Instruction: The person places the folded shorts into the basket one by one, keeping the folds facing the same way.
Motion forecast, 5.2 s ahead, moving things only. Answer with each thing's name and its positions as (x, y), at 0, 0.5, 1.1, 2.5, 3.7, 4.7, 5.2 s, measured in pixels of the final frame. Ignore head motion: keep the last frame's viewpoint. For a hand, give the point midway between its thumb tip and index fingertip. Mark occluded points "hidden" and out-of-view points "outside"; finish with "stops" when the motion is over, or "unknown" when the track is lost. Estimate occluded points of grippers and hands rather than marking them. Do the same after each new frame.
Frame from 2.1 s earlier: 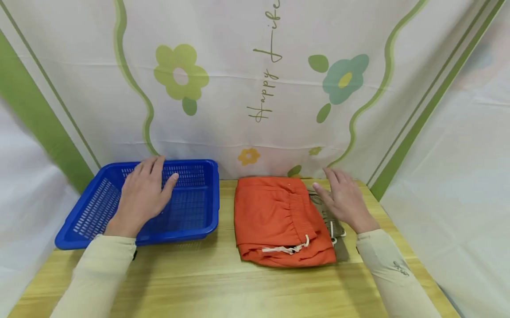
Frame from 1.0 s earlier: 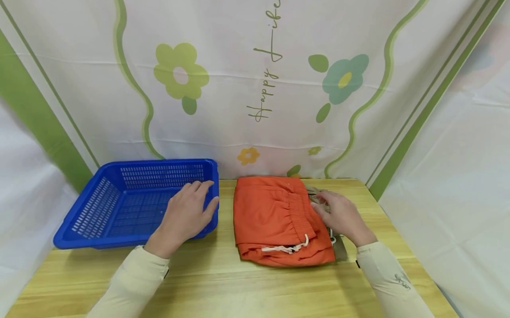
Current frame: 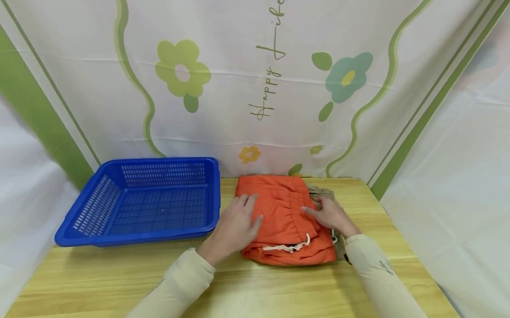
folded orange shorts: (281, 220) (282, 220) (282, 219) (282, 220) (265, 211) (212, 201) (184, 198)
left hand: (260, 207) (259, 211) (246, 212) (247, 208) (223, 190) (163, 180) (136, 179)
right hand: (309, 205) (305, 213) (301, 212) (301, 206) (291, 192) (241, 180) (215, 178)

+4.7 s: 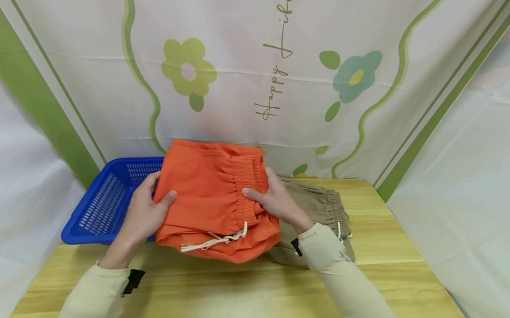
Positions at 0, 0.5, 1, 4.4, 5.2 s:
folded orange shorts: (217, 201) (189, 197) (171, 197) (163, 204) (163, 203)
left hand: (168, 180) (142, 178) (126, 177) unknown
right hand: (246, 180) (220, 178) (204, 179) (196, 200) (185, 203)

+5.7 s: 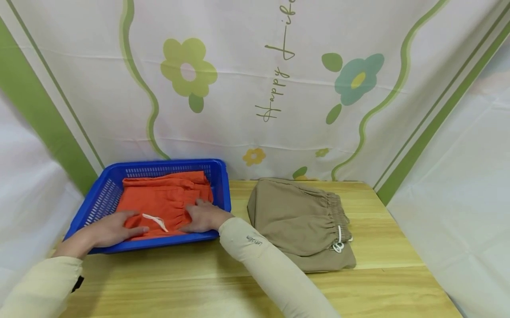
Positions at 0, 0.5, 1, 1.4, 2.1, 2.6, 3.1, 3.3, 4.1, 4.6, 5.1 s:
left hand: (137, 222) (141, 226) (143, 227) (141, 224) (140, 223) (137, 218) (137, 217) (142, 217) (153, 215) (163, 211) (173, 212)
right hand: (178, 221) (181, 224) (181, 224) (182, 224) (181, 225) (181, 227) (183, 219) (186, 219) (194, 214) (207, 205) (225, 202)

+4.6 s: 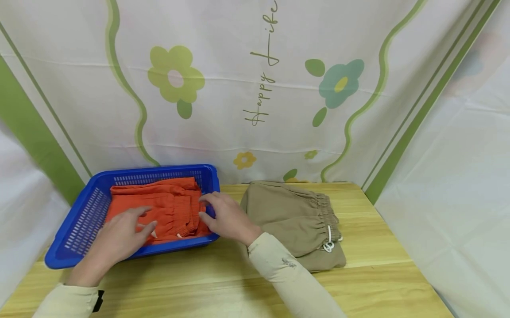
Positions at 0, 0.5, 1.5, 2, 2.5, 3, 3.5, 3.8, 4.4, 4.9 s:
left hand: (153, 217) (163, 217) (181, 217) (190, 217) (201, 217) (211, 218) (221, 219) (228, 219) (239, 220) (250, 222)
right hand: (197, 209) (215, 206) (240, 205) (252, 205) (261, 207) (272, 209) (283, 212) (290, 214) (302, 213) (309, 214)

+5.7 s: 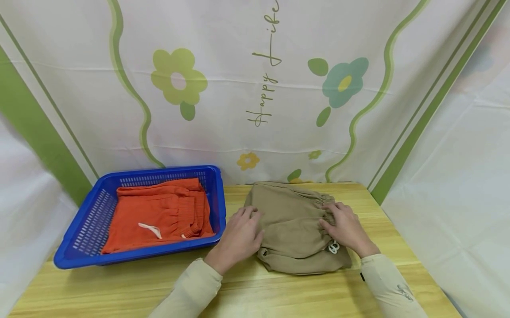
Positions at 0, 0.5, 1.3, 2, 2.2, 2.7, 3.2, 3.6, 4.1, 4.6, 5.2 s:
folded khaki shorts: (295, 227) (295, 227) (295, 227) (295, 227) (296, 228) (297, 231) (299, 236) (301, 236) (302, 236) (301, 231) (301, 229)
left hand: (264, 224) (267, 222) (264, 221) (260, 218) (257, 215) (254, 215) (260, 220) (264, 220) (264, 218) (264, 213) (261, 210)
right hand: (323, 215) (326, 215) (328, 213) (333, 215) (331, 220) (323, 227) (322, 223) (323, 218) (327, 216) (328, 212) (328, 209)

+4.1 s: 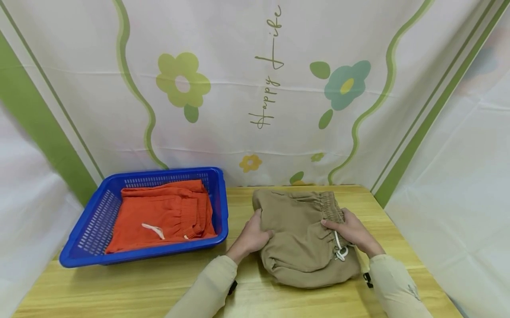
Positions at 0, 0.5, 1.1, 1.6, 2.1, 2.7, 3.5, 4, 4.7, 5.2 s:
folded khaki shorts: (304, 238) (303, 233) (303, 231) (299, 229) (294, 229) (283, 228) (265, 225) (250, 224) (231, 223) (219, 221)
left hand: (266, 220) (265, 215) (263, 211) (259, 209) (253, 208) (240, 207) (222, 205) (206, 204) (189, 203) (174, 201)
right hand: (329, 218) (330, 214) (331, 211) (331, 208) (328, 206) (319, 204) (301, 202) (286, 200) (270, 198) (260, 199)

